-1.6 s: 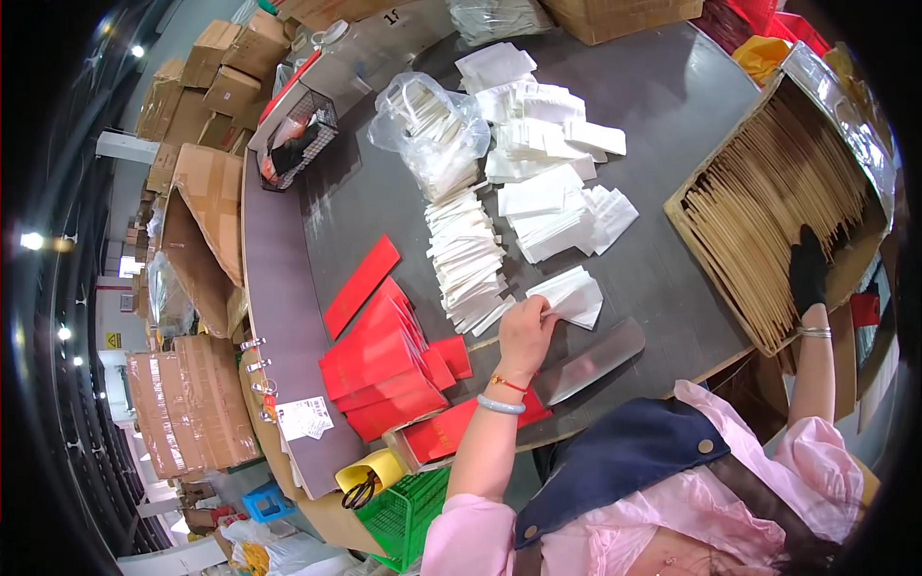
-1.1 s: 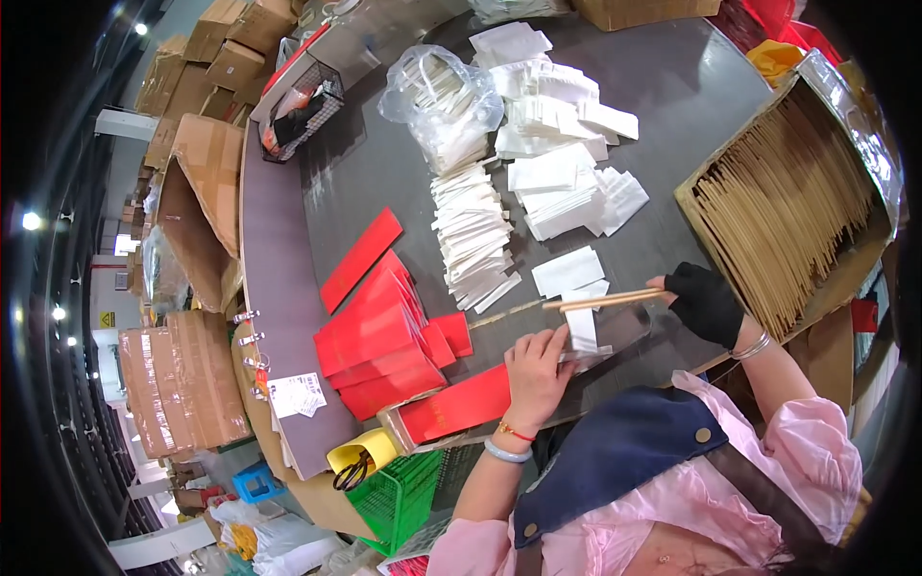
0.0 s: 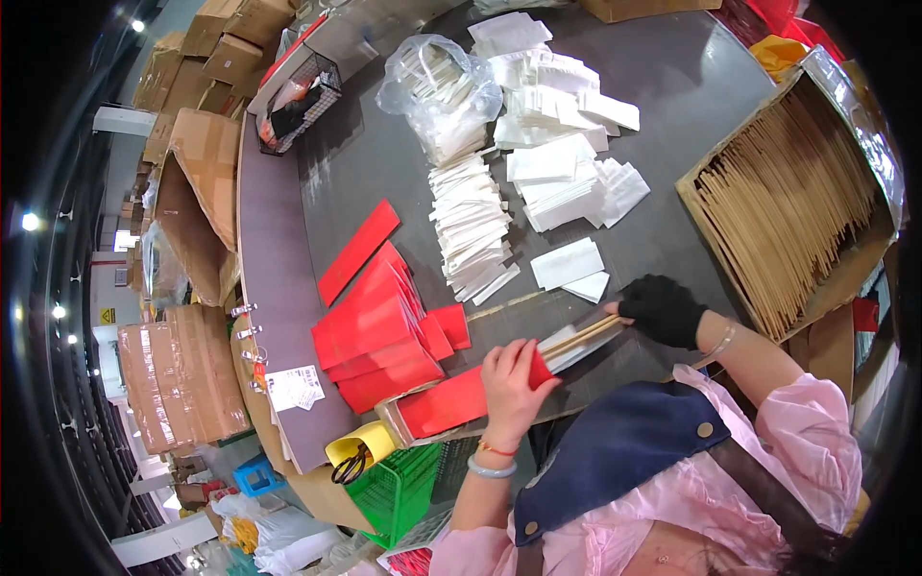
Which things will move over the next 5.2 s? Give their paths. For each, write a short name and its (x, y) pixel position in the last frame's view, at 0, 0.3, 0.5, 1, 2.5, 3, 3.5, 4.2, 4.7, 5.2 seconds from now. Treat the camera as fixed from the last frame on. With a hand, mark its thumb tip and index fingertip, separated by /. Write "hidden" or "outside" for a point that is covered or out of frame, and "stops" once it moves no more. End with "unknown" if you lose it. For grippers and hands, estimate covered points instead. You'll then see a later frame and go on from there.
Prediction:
curved metal guide scoop: (594, 334) (594, 334) (588, 335) (602, 324) (603, 348) (603, 348) (603, 348) (603, 348) (609, 323) (592, 350)
red paper sleeve: (468, 396) (483, 388) (484, 387) hidden hidden hidden hidden hidden hidden hidden
red paper sleeve: hidden hidden hidden (439, 398) (478, 416) (478, 416) (464, 401) (471, 390) (375, 361) hidden
red paper sleeve: hidden hidden hidden hidden hidden hidden hidden hidden (485, 387) (458, 400)
folded white napkin: hidden hidden hidden (567, 271) (567, 271) (571, 261) (577, 344) hidden hidden hidden
left hand: (554, 382)/(534, 341) (566, 368)/(549, 324) (557, 370)/(568, 335) (536, 364)/(484, 339) (493, 297)/(491, 295) (553, 280)/(546, 261) (558, 366)/(547, 338) (556, 357)/(558, 327) (490, 357)/(461, 333) (539, 367)/(486, 342)
right hand: (624, 324)/(616, 316) (595, 341)/(591, 323) (595, 354)/(591, 314) (627, 346)/(624, 299) (677, 327)/(675, 309) (791, 241)/(796, 227) (718, 285)/(710, 268) (576, 356)/(574, 325) (629, 343)/(630, 295) (598, 375)/(588, 330)

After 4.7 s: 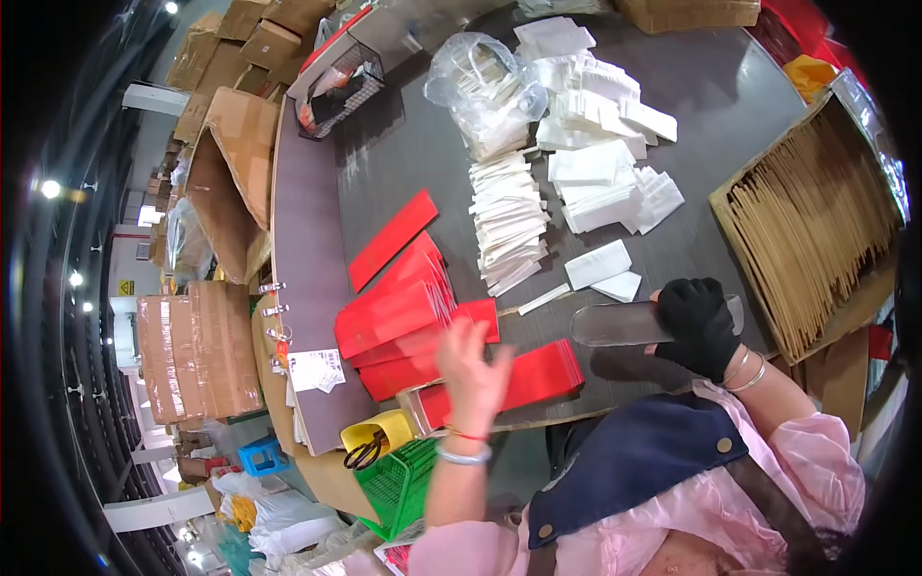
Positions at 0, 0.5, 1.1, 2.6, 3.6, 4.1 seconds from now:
curved metal guide scoop: (645, 323) (623, 352) (625, 338) (625, 338) (637, 332) (623, 345)
red paper sleeve: (511, 382) (482, 393) (516, 381) (491, 391) hidden hidden
red paper sleeve: hidden hidden hidden hidden (481, 392) (514, 382)
left hand: (519, 351)/(493, 326) (565, 367)/(515, 337) (536, 305)/(532, 299) (589, 379)/(577, 337) (567, 366)/(517, 337) (522, 299)/(509, 281)
right hand: (657, 349)/(662, 301) (623, 379)/(618, 333) (817, 260)/(824, 247) (655, 331)/(652, 321) (645, 359)/(638, 313) (649, 327)/(644, 282)

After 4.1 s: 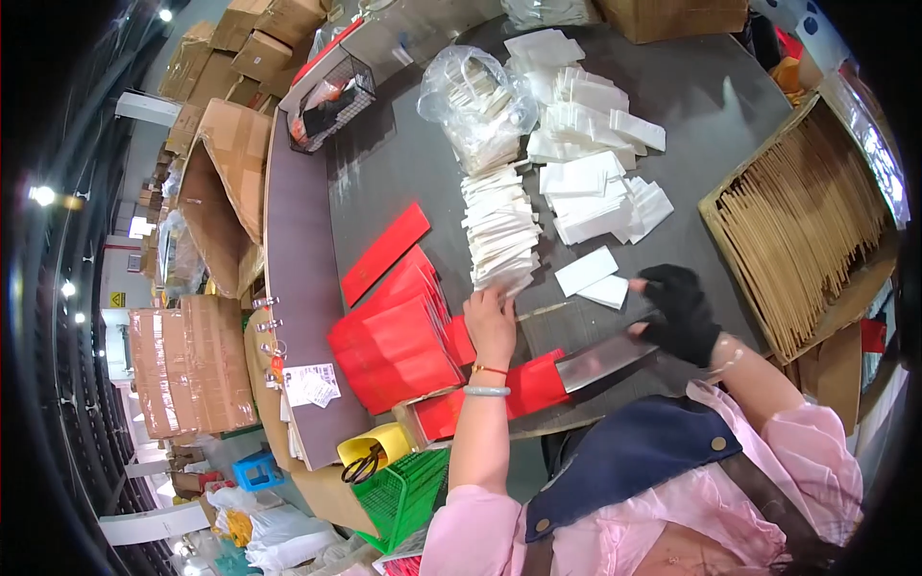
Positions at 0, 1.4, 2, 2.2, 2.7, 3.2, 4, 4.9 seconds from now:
curved metal guide scoop: (605, 359) (605, 359) (605, 359) (624, 334) (635, 330) (623, 342) stops
red paper sleeve: (511, 390) (484, 398) (510, 388) (479, 391) hidden hidden hidden hidden
folded white napkin: (606, 291) (606, 291) (606, 291) (606, 291) (606, 291) (606, 291) (623, 304) (601, 353)
left hand: (518, 308)/(505, 291) (579, 379)/(570, 349) (591, 367)/(592, 331) (549, 378)/(558, 358) (567, 371)/(514, 342) (537, 326)/(525, 312) (599, 324)/(593, 322) (574, 388)/(559, 352)
right hand: (644, 332)/(638, 289) (702, 323)/(690, 310) (609, 367)/(608, 332) (639, 359)/(631, 317) (651, 358)/(645, 314) (658, 327)/(656, 284) (818, 265)/(823, 248) (665, 331)/(655, 321)

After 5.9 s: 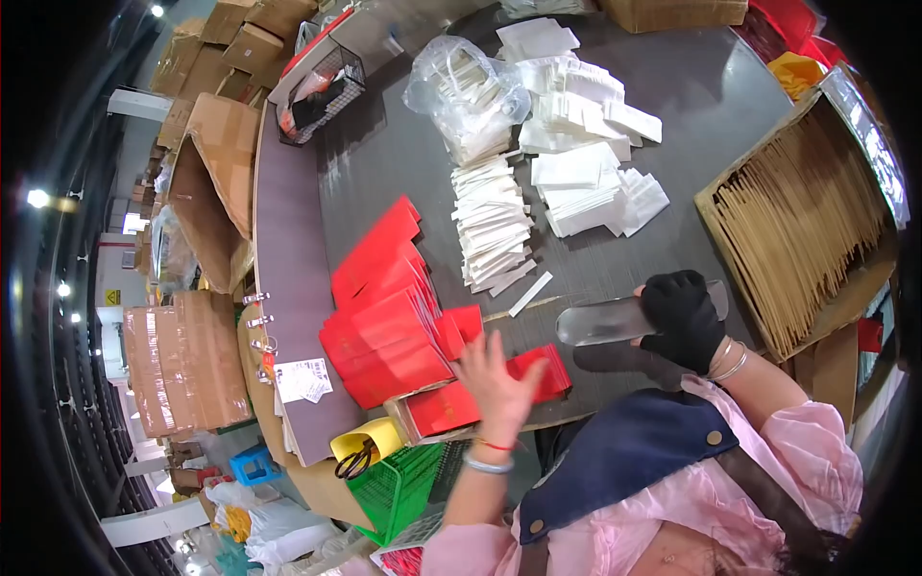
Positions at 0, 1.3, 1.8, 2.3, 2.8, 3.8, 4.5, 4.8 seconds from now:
red paper sleeve: (467, 399) (467, 399) (467, 399) (467, 399) (467, 399) (475, 400) (441, 378) hidden
red paper sleeve: hidden hidden hidden hidden hidden hidden (537, 378) (471, 400)
pair of wooden chopsticks: hidden hidden hidden hidden (650, 294) (616, 343) hidden hidden
folded white napkin: hidden hidden (608, 279) (598, 341) (599, 343) (599, 343) hidden hidden
stack of white napkins: (595, 192) (600, 224) (607, 233) stops
left hand: (529, 361)/(491, 333) (512, 314)/(511, 308) (585, 296)/(578, 294) (580, 363)/(576, 361) (584, 349)/(577, 336) (561, 392)/(542, 351) (522, 364)/(527, 353) (549, 365)/(501, 336)
right hand: (641, 344)/(641, 298) (622, 258)/(605, 233) (803, 259)/(810, 241) (809, 255)/(814, 242) (710, 301)/(699, 288) (664, 330)/(655, 320) (637, 352)/(635, 307) (641, 350)/(642, 304)

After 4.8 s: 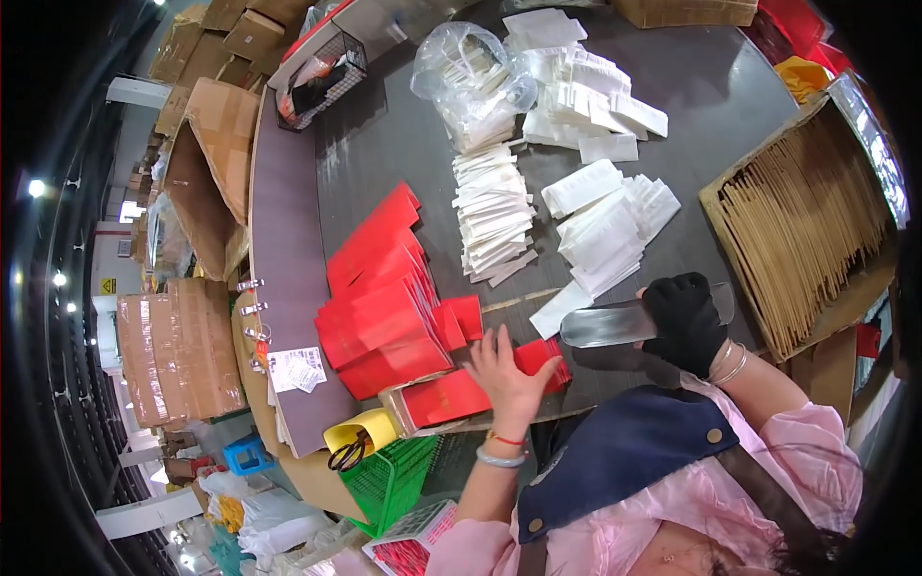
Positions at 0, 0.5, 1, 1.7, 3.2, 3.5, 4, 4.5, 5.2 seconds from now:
curved metal guide scoop: (634, 321) (584, 349) (645, 321) (645, 321) (645, 321) (639, 319) (627, 335) (601, 339) (635, 321)
red paper sleeve: (468, 392) (469, 387) (469, 387) (469, 387) (493, 381) (430, 364) hidden hidden hidden
red paper sleeve: hidden hidden hidden hidden hidden (522, 373) (470, 387) (473, 384) (514, 369)
folded white napkin: (559, 310) (559, 310) (559, 310) (593, 344) hidden hidden hidden hidden hidden
bunch of white toothpick packets: hidden hidden hidden hidden (496, 254) (496, 254) (496, 254) (496, 254) (521, 260)
left hand: (548, 357)/(500, 326) (531, 317)/(506, 293) (543, 311)/(535, 307) (574, 351)/(573, 332) (582, 359)/(577, 321) (505, 353)/(515, 336) (555, 362)/(502, 333) (551, 353)/(510, 319) (523, 298)/(521, 279)
right hand: (644, 345)/(646, 298) (590, 363)/(583, 321) (812, 263)/(816, 248) (806, 257)/(813, 235) (597, 354)/(592, 327) (645, 336)/(646, 290) (642, 356)/(637, 311) (584, 376)/(573, 332) (687, 291)/(690, 250)

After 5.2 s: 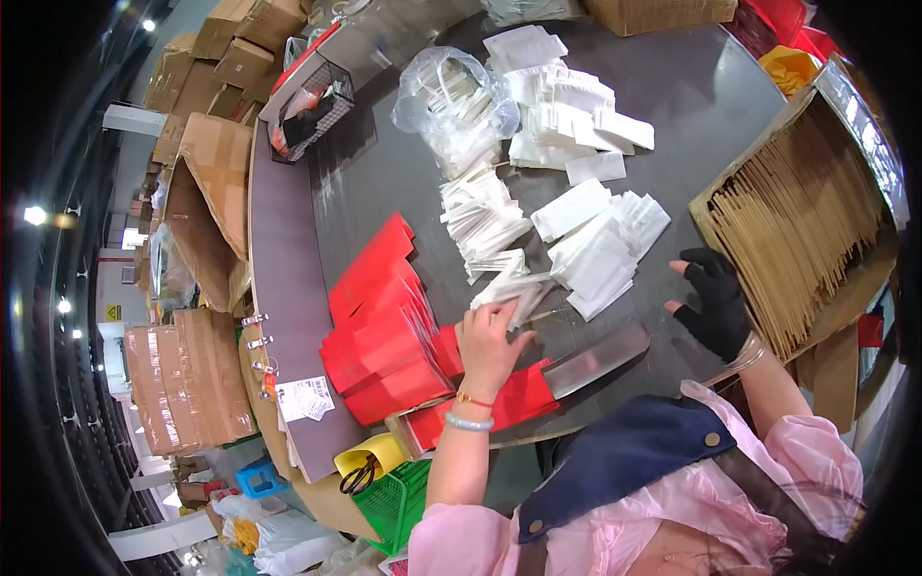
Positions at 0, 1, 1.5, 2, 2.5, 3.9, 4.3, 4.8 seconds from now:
curved metal guide scoop: (594, 361) (594, 361) (594, 361) (594, 361) (594, 361) (575, 387) (611, 364) (584, 382)
red paper sleeve: (501, 402) (501, 402) (484, 420) (471, 422) (479, 421) hidden hidden hidden
folded white napkin: (601, 295) (599, 289) (598, 355) (569, 372) hidden hidden hidden hidden
left hand: (516, 324)/(512, 307) (575, 294)/(565, 280) (573, 382)/(562, 356) (563, 400)/(543, 361) (573, 379)/(570, 339) (553, 373)/(512, 350) (557, 383)/(508, 359) (554, 381)/(511, 353)
right hand: (678, 307)/(678, 267) (796, 262)/(797, 247) (812, 256)/(813, 234) (628, 345)/(618, 338) (589, 379)/(582, 356) (607, 390)/(583, 354) (676, 352)/(662, 313) (615, 388)/(599, 346)

